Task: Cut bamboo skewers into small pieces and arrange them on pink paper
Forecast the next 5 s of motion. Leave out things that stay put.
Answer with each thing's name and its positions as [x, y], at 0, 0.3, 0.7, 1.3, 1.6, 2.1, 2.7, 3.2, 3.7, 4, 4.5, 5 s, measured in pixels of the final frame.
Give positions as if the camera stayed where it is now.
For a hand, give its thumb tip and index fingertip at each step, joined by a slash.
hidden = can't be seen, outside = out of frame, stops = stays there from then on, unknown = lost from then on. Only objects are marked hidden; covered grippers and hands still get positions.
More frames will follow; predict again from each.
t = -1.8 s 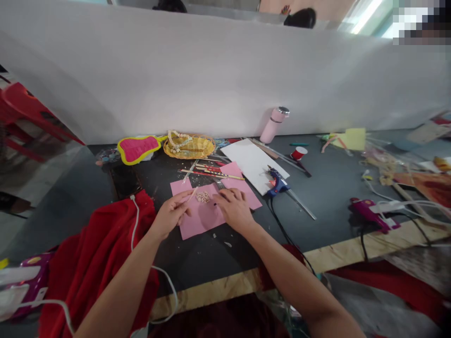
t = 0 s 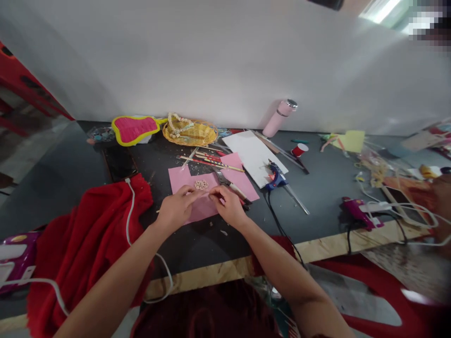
left hand: [190, 201]/[204, 191] [190, 203]/[206, 194] [201, 202]/[198, 202] [202, 203]/[197, 208] stops
right hand: [214, 197]/[210, 195] [215, 197]/[213, 193] [214, 200]/[211, 198] [210, 203]/[207, 203] stops

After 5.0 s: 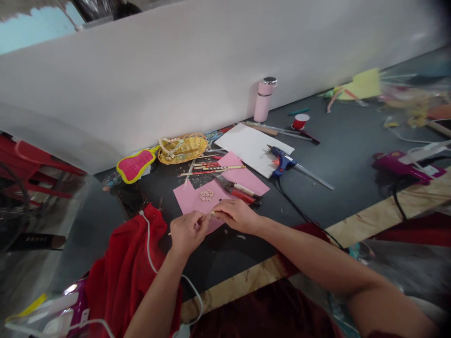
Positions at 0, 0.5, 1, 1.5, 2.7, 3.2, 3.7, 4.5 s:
red-handled shears: [239, 192] [239, 192] [239, 192] [239, 192] [235, 173] [210, 205] [207, 210] [207, 212]
thin bamboo skewer: [207, 215] [207, 214] [207, 215] [201, 214] [192, 207] [175, 207] stops
left hand: [208, 217]/[204, 222] [207, 217]/[204, 222] [208, 217]/[203, 222] [204, 213]/[199, 218] [192, 209]/[189, 215] [175, 208]/[178, 215] [178, 207]/[181, 215] [181, 209]/[182, 217]
right hand: [215, 215]/[212, 215] [215, 215]/[212, 215] [215, 215]/[212, 216] [219, 204]/[216, 205] [233, 185]/[233, 184] [228, 216]/[213, 213] [223, 221]/[211, 218] [223, 223]/[209, 203]

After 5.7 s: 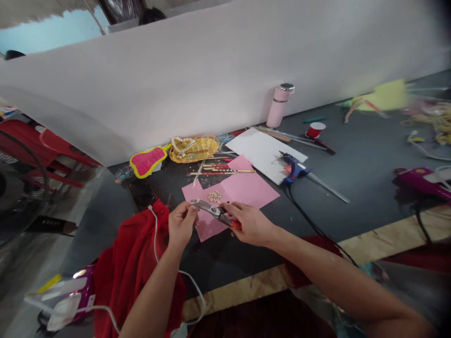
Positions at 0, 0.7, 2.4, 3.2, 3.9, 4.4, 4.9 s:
red-handled shears: [218, 213] [222, 204] stops
right hand: [234, 226]/[220, 207] [237, 217]/[224, 196] stops

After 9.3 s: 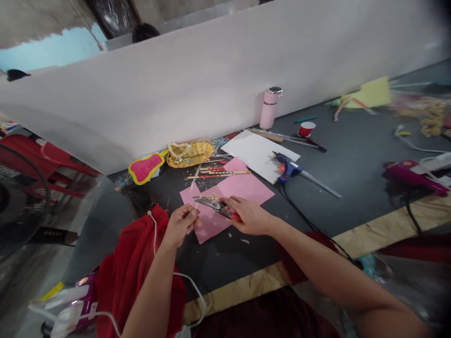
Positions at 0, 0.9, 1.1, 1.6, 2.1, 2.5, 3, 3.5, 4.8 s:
red-handled shears: [218, 207] [218, 208] [218, 208] [218, 205] [218, 207] [220, 209] [224, 194] [242, 182] [254, 192]
right hand: [233, 220]/[219, 200] [234, 220]/[219, 201] [234, 220]/[219, 202] [232, 216]/[220, 199] [233, 219]/[219, 202] [226, 223]/[217, 211] [233, 205]/[231, 189] [245, 193]/[245, 177] [216, 195]/[210, 197]

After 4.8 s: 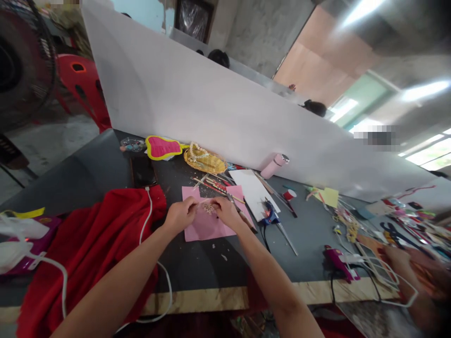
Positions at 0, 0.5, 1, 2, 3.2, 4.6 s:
thin bamboo skewer: [202, 202] [203, 202] [200, 203] [199, 202] [214, 216] [216, 219]
left hand: [197, 207]/[199, 208] [197, 207]/[198, 208] [196, 207]/[197, 208] [195, 206]/[195, 206] [206, 220]/[217, 216] [214, 222]/[215, 220]
right hand: [217, 205]/[211, 204] [220, 209]/[209, 206] [222, 209]/[214, 209] [218, 200]/[214, 201] [226, 219]/[225, 215] [222, 220]/[219, 221]

